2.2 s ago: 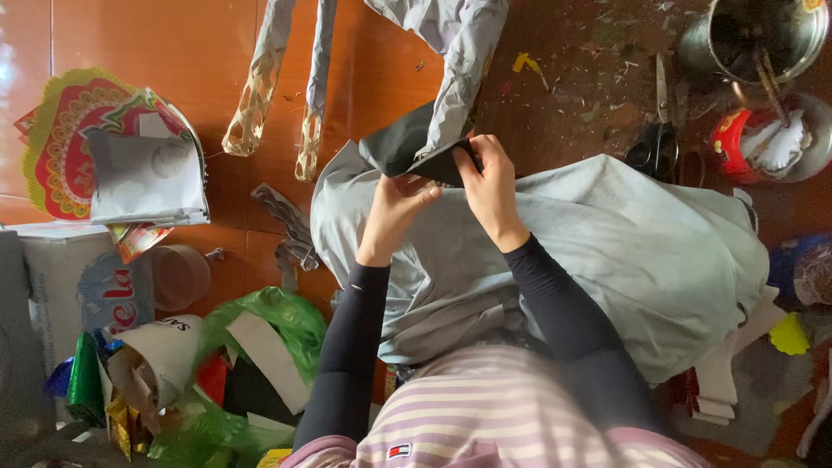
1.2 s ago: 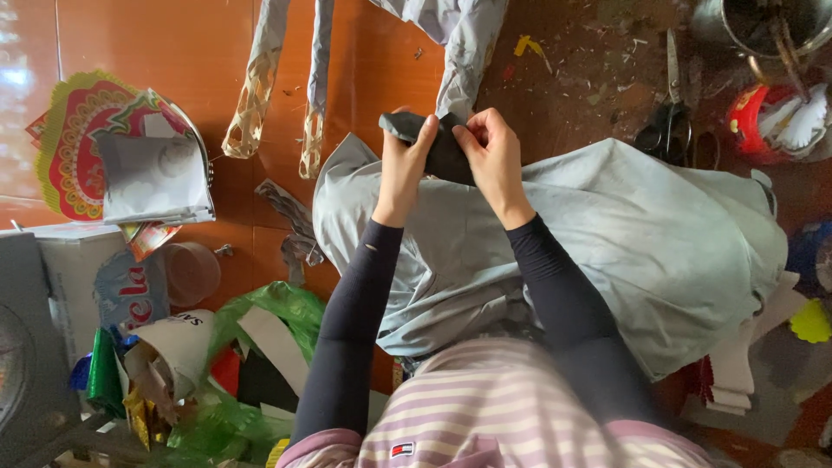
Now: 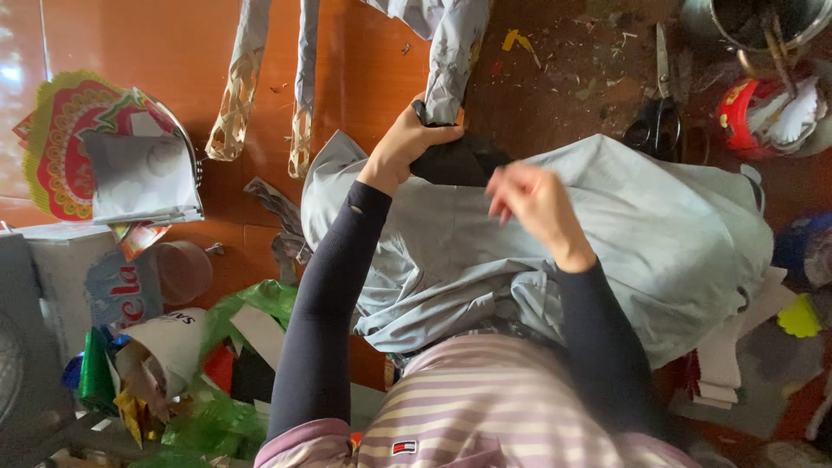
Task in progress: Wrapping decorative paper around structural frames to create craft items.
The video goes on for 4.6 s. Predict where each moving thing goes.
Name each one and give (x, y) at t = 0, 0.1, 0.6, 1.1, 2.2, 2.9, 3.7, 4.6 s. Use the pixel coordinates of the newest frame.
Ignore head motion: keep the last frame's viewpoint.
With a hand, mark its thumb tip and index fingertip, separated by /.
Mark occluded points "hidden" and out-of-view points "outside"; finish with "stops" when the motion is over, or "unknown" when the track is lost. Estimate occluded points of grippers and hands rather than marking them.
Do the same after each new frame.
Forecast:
bamboo animal frame covered in grey paper: (435, 13) (437, 11) (434, 15) outside (338, 41) outside stops
black paper sheet: (455, 159) (463, 159) (461, 152) (457, 147) (395, 182) (416, 138) stops
red paper strip with white back: (719, 355) (719, 355) (719, 355) (719, 355) (736, 236) (698, 231) (702, 329) (697, 49)
paper strip with white back: hidden hidden hidden hidden hidden hidden (598, 303) (545, 273)
left hand: (461, 132)/(450, 102) (469, 130)/(463, 112) (472, 127)/(469, 137) (463, 119)/(472, 133) (382, 148)/(396, 155) (479, 189)/(477, 127) (542, 277)/(540, 266) (480, 241)/(492, 234)
right hand: (497, 178)/(493, 198) (470, 227)/(465, 235) (476, 142)/(480, 140) (467, 127)/(473, 116) (760, 224)/(759, 218) (614, 247)/(624, 251) outside outside

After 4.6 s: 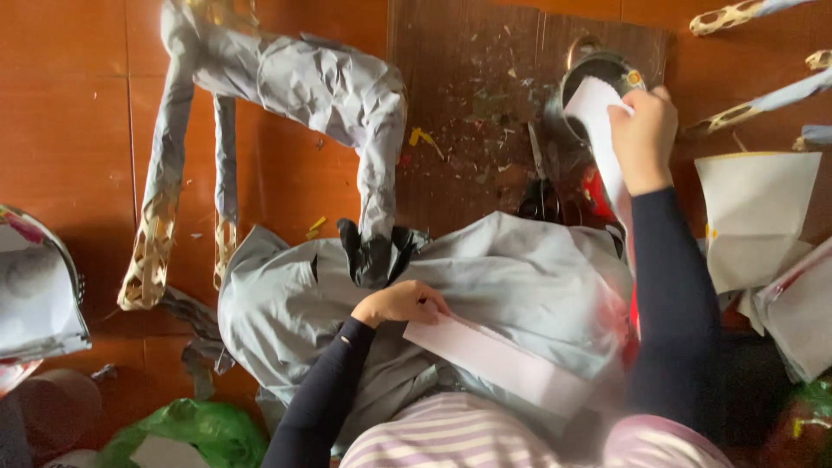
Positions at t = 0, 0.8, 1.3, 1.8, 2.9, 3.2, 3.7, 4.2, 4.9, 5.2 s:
bamboo animal frame covered in grey paper: (299, 81) (316, 69) (379, 112) (380, 137) (414, 147) (416, 153) (413, 151) (410, 146) (413, 140) (416, 136)
black paper sheet: (374, 256) (390, 246) (395, 283) (389, 331) (409, 299) (413, 303) (413, 300) (419, 299) (417, 293) (426, 292)
red paper strip with white back: (608, 162) (545, 162) (551, 315) (513, 327) (494, 262) (496, 266) (495, 264) (494, 259) (513, 242) (490, 229)
paper strip with white back: (501, 364) (559, 406) stops
left hand: (434, 322)/(445, 314) (428, 277)/(433, 258) (373, 279)/(371, 270) (363, 288)/(378, 263) (358, 240)/(370, 243) (381, 240)/(375, 234) (407, 237)/(403, 231) (427, 250)/(415, 234) (404, 231)/(418, 222) (412, 236)/(413, 218)
right hand: (602, 110)/(617, 101) (556, 147)/(554, 114) (435, 299)/(431, 282) (398, 289)/(382, 260) (436, 254)/(431, 244) (434, 251)/(432, 241) (429, 248)/(426, 239) (434, 248)/(433, 241) (409, 207)/(401, 231) (410, 220)/(403, 212)

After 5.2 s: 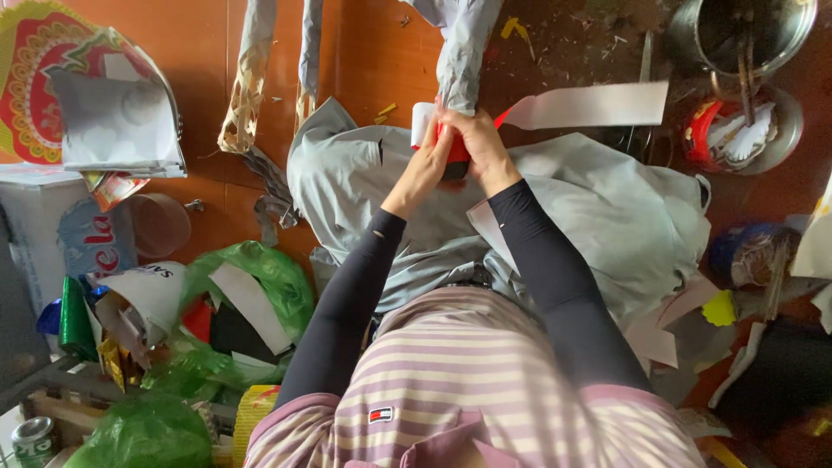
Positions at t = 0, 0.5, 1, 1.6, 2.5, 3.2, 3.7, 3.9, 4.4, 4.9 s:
bamboo animal frame covered in grey paper: (458, 16) (440, 12) (436, 5) (400, 5) (390, 24) (378, 28) (355, 32) (358, 34) (340, 34) (343, 24)
black paper sheet: (454, 170) (443, 171) (442, 177) (433, 183) (441, 201) (434, 199) (430, 202) (428, 203) (434, 206) (439, 208)
red paper strip with white back: (526, 113) (486, 69) (398, 110) (510, 126) (499, 137) (380, 131) (408, 129) (423, 124) (446, 128) (428, 152)
left hand: (445, 132)/(448, 119) (372, 129)/(379, 132) (369, 95)/(386, 100) (437, 132)/(410, 104) (449, 157)/(446, 140) (343, 106)/(294, 84) (472, 129)/(481, 91) (435, 141)/(397, 116) (442, 146)/(397, 110) (441, 149)/(407, 109)
right hand: (444, 111)/(437, 106) (436, 117)/(431, 103) (434, 122)/(436, 110) (464, 135)/(458, 128) (425, 128)/(446, 133) (413, 122)/(415, 112) (451, 121)/(435, 107) (446, 132)/(440, 123) (551, 127)/(548, 122) (419, 97)/(403, 107)

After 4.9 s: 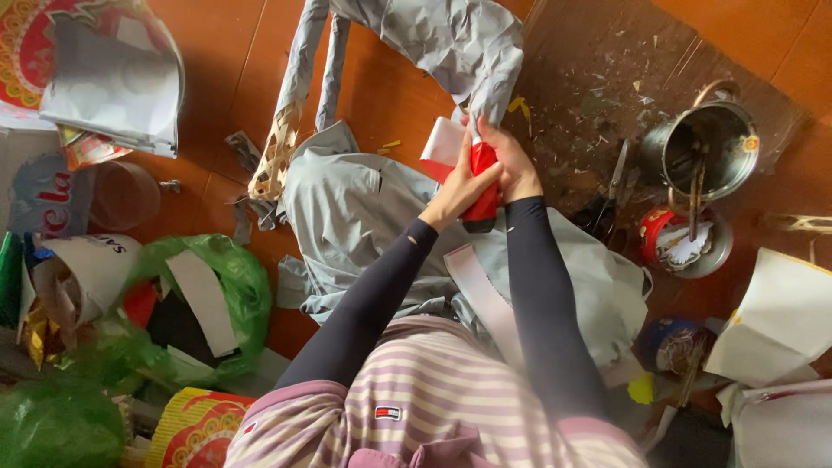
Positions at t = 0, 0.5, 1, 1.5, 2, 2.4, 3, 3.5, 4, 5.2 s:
bamboo animal frame covered in grey paper: (435, 32) (406, 21) (428, 16) (415, 8) (412, 9) (413, 1) (404, 4) (396, 1) outside (389, 12)
black paper sheet: (478, 224) (442, 221) (464, 219) (483, 215) (485, 219) (485, 225) (483, 221) (476, 217) (474, 207) (474, 215)
red paper strip with white back: (481, 169) (453, 191) (507, 130) (496, 127) (486, 162) (487, 159) (486, 164) (478, 142) (477, 109) (475, 103)
left hand: (498, 168)/(468, 124) (476, 80)/(482, 24) (489, 128)/(457, 86) (503, 132)/(458, 86) (500, 135)/(455, 94) (496, 122)/(449, 74) (484, 119)/(458, 68) (483, 108)/(478, 81) (486, 105)/(471, 77) (476, 113)/(457, 84)
right hand: (488, 115)/(465, 122) (458, 153)/(504, 104) (516, 128)/(509, 124) (529, 140)/(517, 149) (484, 81)/(481, 109) (489, 88)/(469, 88) (464, 49)/(490, 37) (491, 60)/(508, 40) (470, 154)/(503, 124) (503, 48)/(494, 61)

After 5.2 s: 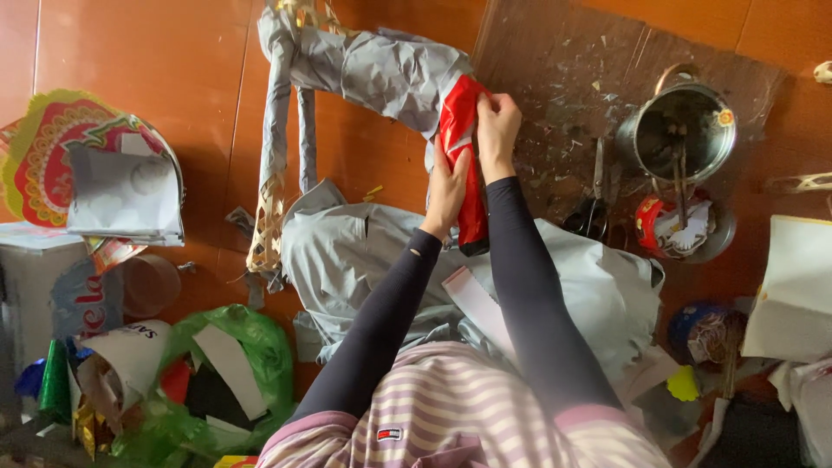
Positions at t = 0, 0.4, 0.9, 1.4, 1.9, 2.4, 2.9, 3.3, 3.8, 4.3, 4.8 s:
bamboo animal frame covered in grey paper: (374, 75) (367, 86) (363, 89) (366, 92) (375, 87) (399, 67) (421, 58) (459, 55) (421, 32) (560, 128) (560, 128)
black paper sheet: (474, 247) (473, 250) (471, 248) (474, 252) (475, 248) (484, 232) (486, 223) (568, 157) (669, 224) stops
red paper strip with white back: (463, 143) (456, 153) (450, 158) (456, 163) (461, 162) (479, 153) (492, 142) (557, 108) (625, 220) stops
left hand: (464, 152)/(445, 128) (459, 158)/(442, 136) (455, 158)/(438, 138) (457, 163)/(438, 144) (468, 162)/(441, 147) (431, 192)/(420, 167) (279, 181)/(293, 172) (359, 162)/(362, 148) (405, 236)/(410, 235) (353, 234)/(357, 246) (278, 326)/(280, 328)
right hand: (483, 92)/(477, 103) (474, 99)/(467, 94) (439, 97)/(452, 101) (452, 86)/(456, 93) (458, 79)/(466, 97) (536, 112)/(518, 114) (485, 215)/(490, 178) (564, 151)/(570, 127) (681, 251)/(675, 258) (739, 289)/(729, 288) (457, 386)/(448, 376)

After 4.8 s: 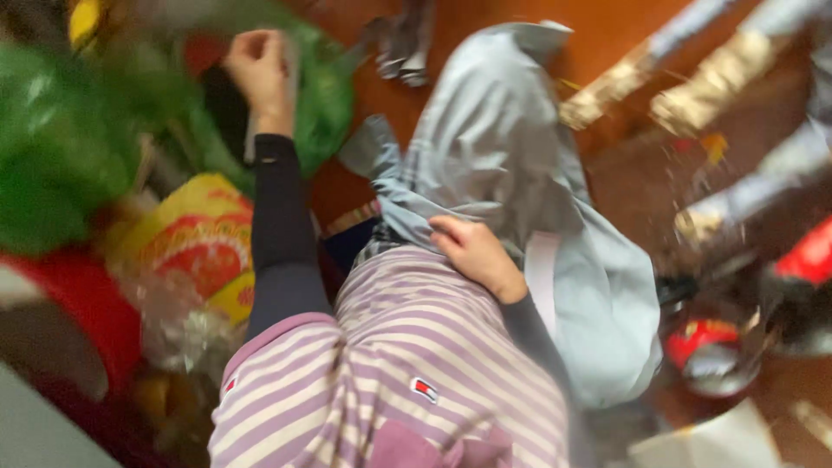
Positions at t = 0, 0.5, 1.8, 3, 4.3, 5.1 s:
black paper sheet: (227, 107) (227, 107) (212, 114) (596, 192) (691, 172) (599, 161)
black paper sheet: hidden hidden hidden hidden (359, 29) (355, 101)
green plastic bag of paper pieces: (279, 91) (228, 143) (263, 133) (318, 107) stops
left hand: (273, 29)/(274, 34) (351, 134)/(343, 105) (224, 108)/(221, 108) (557, 97)/(571, 80) (421, 54)/(426, 27) (550, 92)/(560, 103)
right hand: (434, 237)/(430, 223) (444, 235)/(440, 239) (443, 251)/(432, 237) (616, 206)/(621, 211) (623, 191)/(627, 179) (622, 174)/(633, 153)

